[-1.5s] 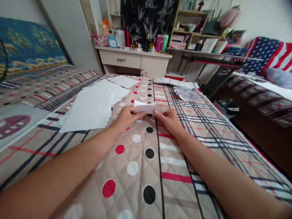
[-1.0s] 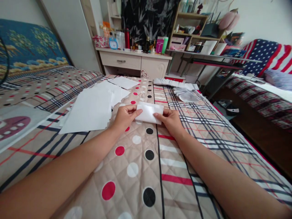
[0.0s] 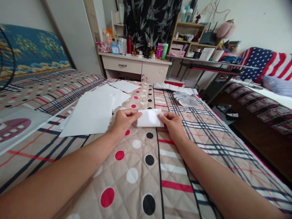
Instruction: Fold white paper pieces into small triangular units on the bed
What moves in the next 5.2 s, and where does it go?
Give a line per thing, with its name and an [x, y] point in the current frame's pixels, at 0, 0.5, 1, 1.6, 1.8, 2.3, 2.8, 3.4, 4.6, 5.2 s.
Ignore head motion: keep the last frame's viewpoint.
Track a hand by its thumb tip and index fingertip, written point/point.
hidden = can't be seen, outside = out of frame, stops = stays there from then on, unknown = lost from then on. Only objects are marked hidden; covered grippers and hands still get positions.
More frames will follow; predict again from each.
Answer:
small white paper piece: [150, 118] [152, 119] [153, 119] [152, 119] [152, 119] [152, 119] [152, 120] [151, 122] [149, 126] [150, 127]
left hand: [143, 113]/[140, 114] [145, 116]/[141, 117] [144, 117]/[141, 118] [144, 116]/[140, 117] [144, 115]/[140, 117] [144, 115]/[140, 117] [144, 115]/[138, 117] [143, 117]/[137, 113] [139, 122]/[142, 122] [148, 127]/[150, 123]
right hand: [158, 115]/[161, 119] [159, 114]/[165, 117] [160, 113]/[165, 110] [161, 113]/[164, 115] [161, 113]/[164, 115] [160, 113]/[163, 115] [160, 113]/[164, 116] [159, 115]/[162, 119] [156, 122]/[157, 123] [157, 122]/[157, 122]

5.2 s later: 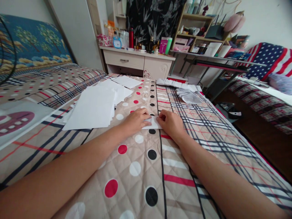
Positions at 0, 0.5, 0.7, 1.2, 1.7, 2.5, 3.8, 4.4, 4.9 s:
small white paper piece: [152, 123] [150, 123] [142, 122] [151, 123] [151, 122] [152, 105] [163, 104] stops
left hand: [150, 123]/[152, 119] [143, 130]/[152, 120] [143, 130]/[151, 124] [142, 130]/[152, 120] [143, 130]/[152, 121] [156, 115]/[152, 116] [145, 111]/[147, 114] [148, 110]/[147, 114] [153, 113]/[151, 118]
right hand: [159, 118]/[160, 119] [159, 116]/[158, 113] [147, 125]/[145, 125] [162, 129]/[163, 129] [160, 127]/[165, 127] [160, 110]/[167, 114] [161, 111]/[167, 120] [164, 111]/[169, 119] [160, 111]/[165, 119]

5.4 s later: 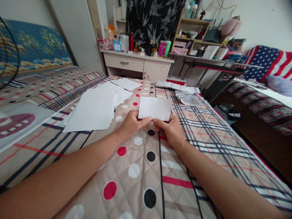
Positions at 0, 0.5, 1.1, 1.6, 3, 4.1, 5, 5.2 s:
left hand: [153, 118]/[149, 121] [151, 121]/[149, 123] [148, 117]/[144, 121] [151, 118]/[147, 118] [147, 109]/[144, 102] [144, 111]/[143, 99] [144, 112]/[142, 119] [147, 112]/[148, 117]
right hand: [152, 120]/[156, 122] [157, 122]/[158, 124] [164, 118]/[165, 119] [154, 116]/[156, 122] [155, 120]/[159, 125] [153, 118]/[156, 123] [160, 112]/[161, 112] [171, 106]/[165, 108]

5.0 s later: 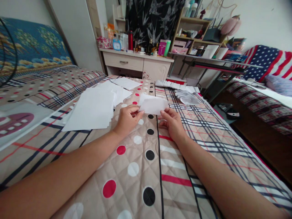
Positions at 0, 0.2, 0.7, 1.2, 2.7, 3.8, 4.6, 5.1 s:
small white paper piece: [153, 105] [155, 104] [154, 111] [156, 115] [154, 126] [146, 123] stops
left hand: [143, 112]/[141, 118] [146, 111]/[148, 116] [145, 115]/[147, 109] [147, 114]/[148, 108] [148, 128]/[151, 125] [141, 137]/[149, 137] stops
right hand: [160, 111]/[160, 111] [170, 105]/[164, 107] [165, 112]/[165, 108] [165, 116]/[163, 109] [166, 134]/[157, 133] [156, 127]/[159, 126] [155, 125]/[158, 126] [155, 125]/[158, 125]

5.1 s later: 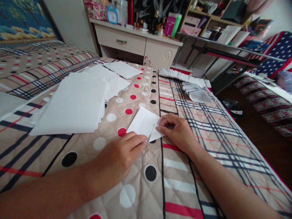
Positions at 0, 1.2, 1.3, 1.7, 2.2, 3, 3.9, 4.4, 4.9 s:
small white paper piece: [146, 125] [146, 125] [146, 125] [147, 125] [146, 124] [146, 123] [154, 123] [154, 121] [153, 120]
left hand: [139, 146]/[149, 145] [142, 150]/[151, 147] [139, 149]/[150, 149] [134, 141]/[147, 144] [144, 148]/[152, 146] [146, 146]/[156, 142] [158, 136]/[155, 142] [155, 136]/[164, 135] [148, 134]/[162, 136]
right hand: [157, 127]/[161, 129] [158, 127]/[162, 129] [157, 127]/[161, 129] [156, 128]/[160, 130] [156, 127]/[160, 128] [157, 127]/[159, 125] [168, 112]/[170, 119] [171, 125]/[168, 120] [166, 124]/[166, 121]

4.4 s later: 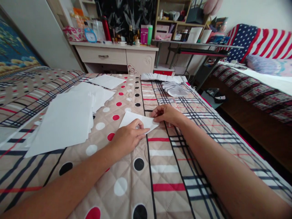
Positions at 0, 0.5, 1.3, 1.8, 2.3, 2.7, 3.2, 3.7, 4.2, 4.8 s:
small white paper piece: [140, 121] [139, 120] [141, 118] [141, 118] [141, 118] [142, 120] [143, 119] [142, 119] [143, 115] [142, 120]
left hand: [142, 133]/[150, 131] [135, 134]/[148, 132] [132, 130]/[140, 130] [131, 134]/[147, 134] [120, 129]/[133, 125] [119, 129]/[132, 124] [139, 135]/[147, 132] [141, 137]/[150, 139] [142, 137]/[144, 126] [119, 124]/[129, 126]
right hand: [154, 121]/[152, 117] [151, 121]/[151, 119] [147, 126]/[149, 126] [145, 133]/[149, 127] [149, 137]/[153, 131] [159, 140]/[161, 133] [149, 114]/[153, 103] [148, 112]/[147, 102] [154, 113]/[151, 107] [152, 124]/[151, 118]

